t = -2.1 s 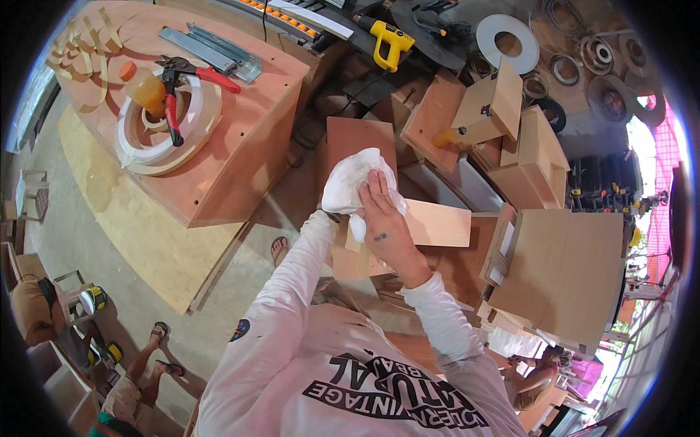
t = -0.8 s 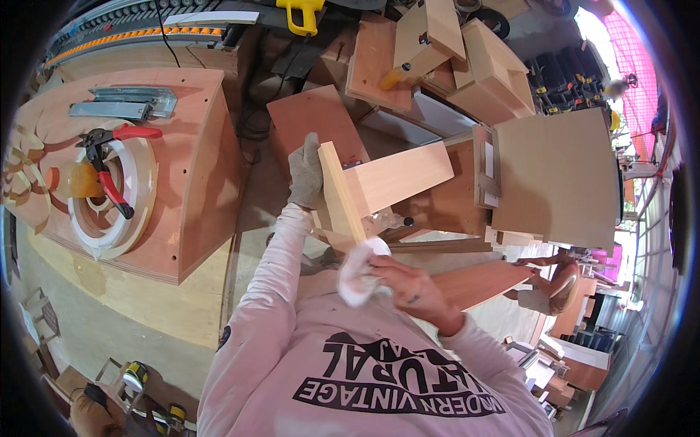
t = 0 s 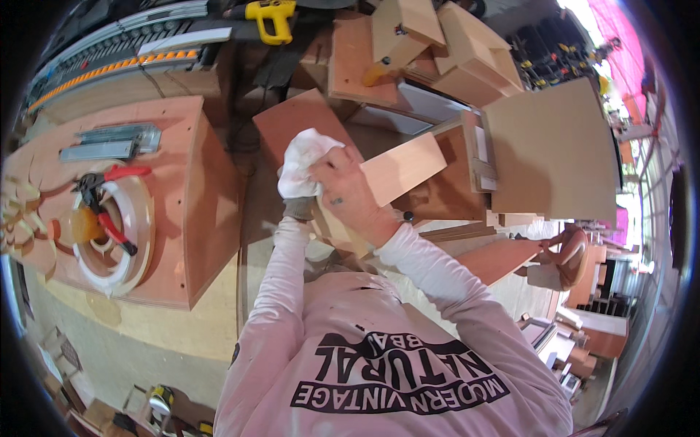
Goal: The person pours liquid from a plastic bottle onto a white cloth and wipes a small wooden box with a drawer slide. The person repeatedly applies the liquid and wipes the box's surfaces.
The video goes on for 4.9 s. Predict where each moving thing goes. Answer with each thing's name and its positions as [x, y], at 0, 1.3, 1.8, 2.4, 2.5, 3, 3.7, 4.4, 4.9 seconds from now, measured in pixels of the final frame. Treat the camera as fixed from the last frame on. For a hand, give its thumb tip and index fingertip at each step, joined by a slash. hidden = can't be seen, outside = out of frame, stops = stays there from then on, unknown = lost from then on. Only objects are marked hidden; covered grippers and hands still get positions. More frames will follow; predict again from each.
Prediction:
white cloth: [305, 162] [421, 139] [314, 181] [299, 167] [278, 154] [330, 218] [335, 129] [356, 150] [324, 195]
small light wooden drawer box: [383, 184] [365, 193] [376, 185] [376, 176] [377, 177] [374, 184] [360, 174] [346, 180] [347, 176]
left hand: [310, 163]/[311, 145] [302, 147]/[314, 159] [294, 158]/[307, 158] [294, 154]/[301, 151] [301, 156]/[303, 152] [277, 158]/[302, 161] [284, 144]/[296, 147] [295, 161]/[288, 148] [297, 161]/[285, 148]
right hand: [329, 184]/[316, 177] [433, 166]/[430, 145] [338, 206]/[322, 192] [317, 199]/[308, 183] [302, 171]/[298, 159] [351, 234]/[342, 218] [346, 151]/[351, 136] [371, 174]/[382, 148] [426, 170]/[438, 160]

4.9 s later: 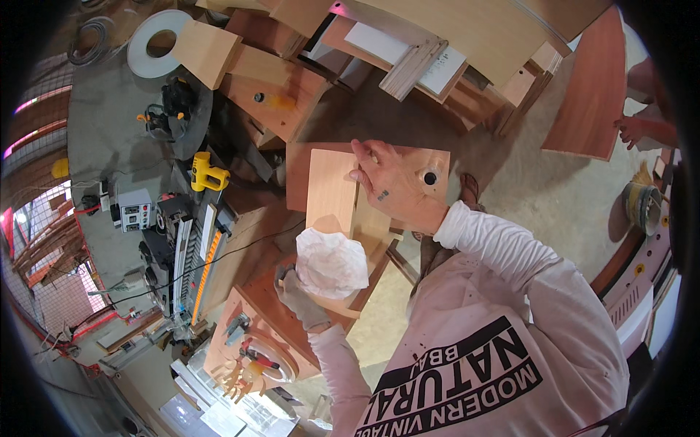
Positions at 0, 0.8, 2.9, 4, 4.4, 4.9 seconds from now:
white cloth: [331, 263] [331, 263] [355, 127] [332, 196] [318, 257] [331, 247]
small light wooden drawer box: [345, 213] [347, 213] [347, 232] [346, 222] [338, 220] [339, 225]
right hand: [356, 173]/[355, 145] [364, 156]/[359, 149] [362, 130]/[353, 130] [352, 220]/[350, 188] [338, 289]/[321, 276] [366, 165]/[352, 156]

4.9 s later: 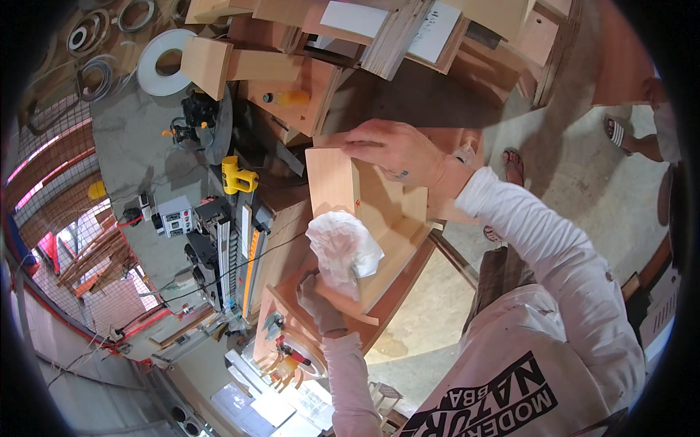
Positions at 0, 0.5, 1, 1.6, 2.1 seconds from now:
white cloth: [343, 248] [343, 248] [333, 255] [326, 282] [337, 276]
small light wooden drawer box: [366, 219] [373, 225] [363, 195] [361, 217] [360, 202]
left hand: [310, 277]/[313, 270] [313, 276]/[314, 271] [316, 265]/[316, 262] [307, 252]/[317, 249] [305, 249]/[322, 223]
right hand: [372, 157]/[352, 150] [361, 205]/[342, 192] [348, 250]/[329, 244] [329, 282]/[322, 282] [335, 279]/[326, 280]

